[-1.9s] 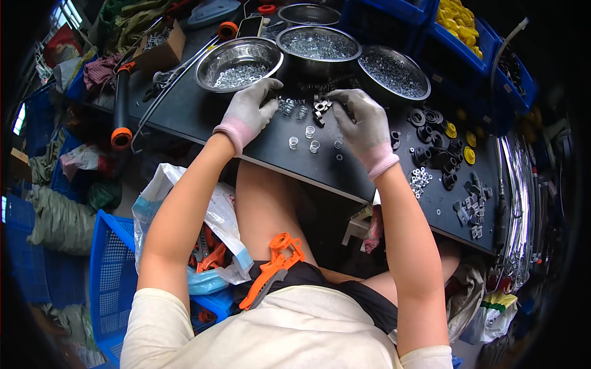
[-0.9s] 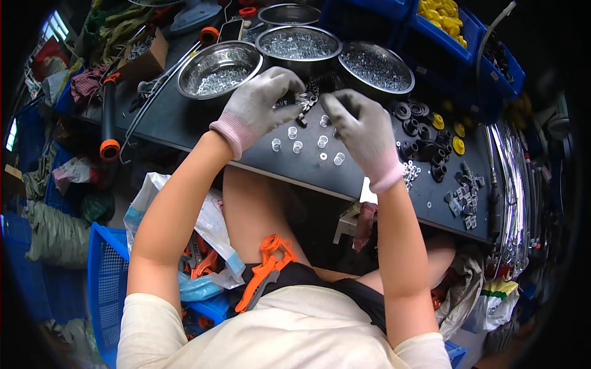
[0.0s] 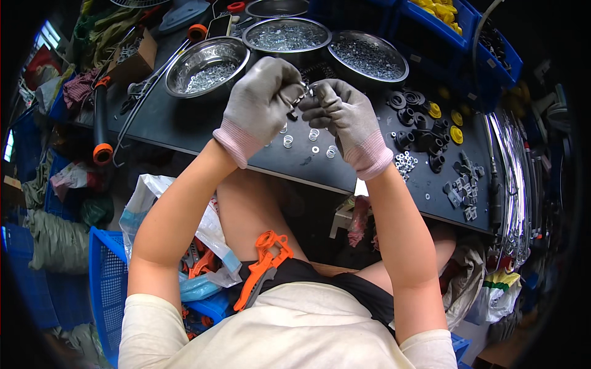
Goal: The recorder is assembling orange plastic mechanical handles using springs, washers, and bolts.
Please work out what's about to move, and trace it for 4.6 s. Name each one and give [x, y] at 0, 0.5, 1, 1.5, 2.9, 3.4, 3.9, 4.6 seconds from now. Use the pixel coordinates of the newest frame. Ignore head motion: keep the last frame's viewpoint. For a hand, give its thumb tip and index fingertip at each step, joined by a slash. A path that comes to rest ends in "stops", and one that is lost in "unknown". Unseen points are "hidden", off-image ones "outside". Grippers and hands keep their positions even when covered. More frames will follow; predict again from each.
silver coil spring: hidden hidden hidden hidden [294, 98] [297, 103] [302, 131] [306, 163]
silver coil spring: hidden hidden hidden hidden [285, 95] [267, 110] [255, 121] [255, 124]
left hand: [289, 85]/[291, 79] [282, 99]/[279, 93] [282, 103]/[281, 98] [287, 89]/[286, 93] [278, 89]/[287, 96] [280, 91]/[280, 92] [250, 125]/[249, 118] [247, 106]/[252, 97]
right hand: [316, 85]/[307, 95] [321, 101]/[320, 96] [331, 105]/[337, 109] [301, 96]/[300, 110] [304, 92]/[306, 89] [310, 86]/[307, 92] [304, 160]/[325, 168] [310, 129]/[336, 144]

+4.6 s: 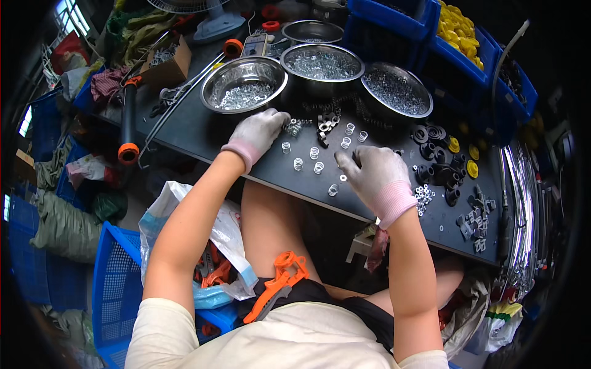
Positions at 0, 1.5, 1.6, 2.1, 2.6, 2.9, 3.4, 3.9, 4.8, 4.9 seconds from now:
silver coil spring: hidden hidden hidden [323, 113] hidden hidden hidden [303, 142] stops
left hand: [279, 128]/[284, 120] [302, 121]/[314, 109] [314, 117]/[323, 98] [317, 103]/[321, 92] [314, 106]/[314, 101] [303, 132]/[306, 111] [324, 107]/[322, 114] [307, 129]/[313, 115] [331, 115]/[334, 111] [335, 121]/[336, 115]
right hand: [340, 157]/[361, 174] [349, 108]/[347, 106] [331, 109]/[327, 109] [331, 116]/[331, 109] [349, 117]/[351, 106] [342, 120]/[346, 115] [337, 127]/[340, 115] [346, 119]/[349, 118] [355, 113]/[352, 116] [355, 114]/[351, 117]

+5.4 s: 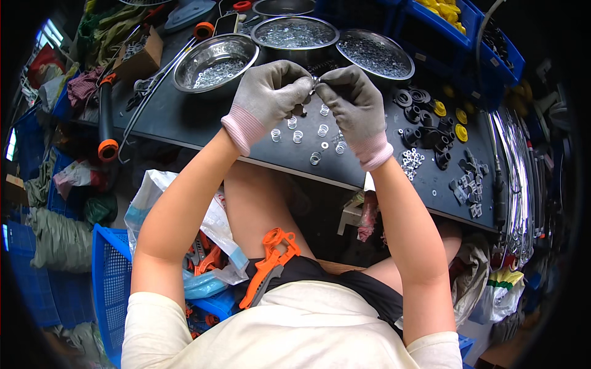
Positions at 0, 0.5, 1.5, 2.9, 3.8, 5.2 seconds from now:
left hand: [311, 80]/[310, 82] [307, 78]/[306, 84] [326, 74]/[324, 80] [276, 105]/[279, 95] [302, 87]/[302, 88] [294, 82]/[296, 89]
right hand: [318, 87]/[325, 82] [316, 91]/[323, 83] [337, 87]/[341, 80] [356, 108]/[357, 89] [318, 77]/[312, 82] [310, 92]/[314, 77]

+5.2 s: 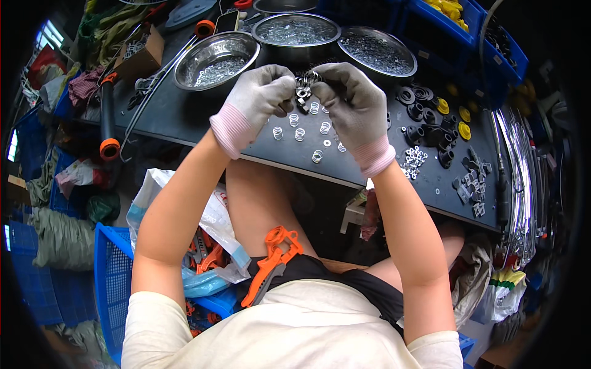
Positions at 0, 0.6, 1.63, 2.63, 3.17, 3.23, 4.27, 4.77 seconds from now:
orange plastic handle with gray grip: [273, 261] [273, 261] [273, 261] [280, 242] [244, 247] [236, 236] [293, 209] [306, 176]
silver coil spring: hidden [325, 78] hidden hidden hidden hidden [363, 112] [358, 109]
silver coil spring: [303, 80] [308, 85] [284, 98] stops
left hand: [297, 79]/[299, 87] [309, 83]/[312, 75] [268, 155]/[265, 137] [271, 272]/[254, 252] [277, 276]/[250, 242] [260, 265]/[260, 242] [287, 220]/[298, 197] [311, 194]/[312, 169]
right hand: [313, 90]/[317, 74] [319, 86]/[315, 81] [387, 99]/[391, 100] [303, 259]/[290, 230] [268, 295]/[261, 247] [270, 305]/[244, 255] [363, 114]/[362, 109] [365, 122]/[367, 116]

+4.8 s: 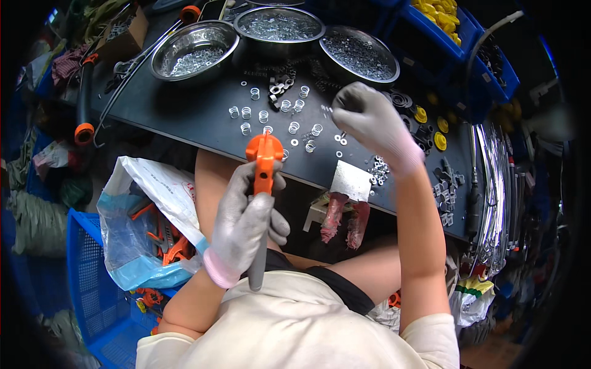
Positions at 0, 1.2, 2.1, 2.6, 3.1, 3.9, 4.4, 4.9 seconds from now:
orange plastic handle with gray grip: [264, 175] [290, 205] [311, 183] [286, 178] [278, 177] [246, 197] [209, 163] [158, 186]
gray forked metal lever plate: hidden [449, 172] [353, 220] [301, 221] [289, 217] [244, 230] [224, 179] [174, 193]
silver coil spring: [328, 110] [274, 229] [311, 211] hidden hidden [207, 158] hidden hidden
left hand: [267, 194]/[272, 168] [292, 221]/[291, 211] [303, 205]/[310, 195] [282, 198]/[293, 192] [276, 196]/[280, 187] [255, 243]/[256, 205] [226, 189]/[226, 176] [177, 199]/[185, 190]
right hand: [334, 123]/[337, 117] [451, 182]/[452, 175] [393, 238]/[358, 214] [287, 267]/[289, 238] [284, 254]/[286, 224] [289, 233]/[257, 214] [236, 132]/[232, 126] [189, 153]/[186, 149]

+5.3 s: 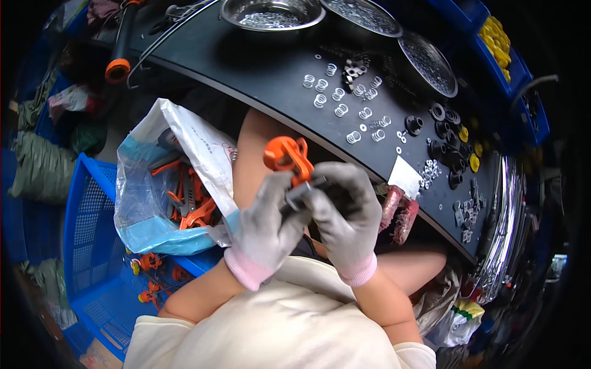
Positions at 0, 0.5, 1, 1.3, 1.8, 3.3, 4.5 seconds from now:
orange plastic handle with gray grip: [292, 166] [282, 202] [181, 223] [186, 202] [328, 177] [309, 183] [310, 188]
gray forked metal lever plate: [303, 192] [336, 206] [348, 217] [356, 224] [372, 238] hidden [328, 233]
silver coil spring: hidden hidden hidden [252, 154] [334, 216] [316, 209] [320, 221]
left hand: [308, 211]/[294, 176] [290, 229]/[288, 210] [160, 234]/[184, 212] [176, 214]/[197, 191] [321, 210]/[323, 181] [307, 206]/[312, 198] [308, 216]/[308, 206]
right hand: [310, 193]/[315, 175] [353, 200]/[338, 190] [237, 159]/[241, 148] [249, 158]/[248, 151] [339, 221]/[344, 206] [329, 224]/[323, 225] [328, 236]/[328, 218]

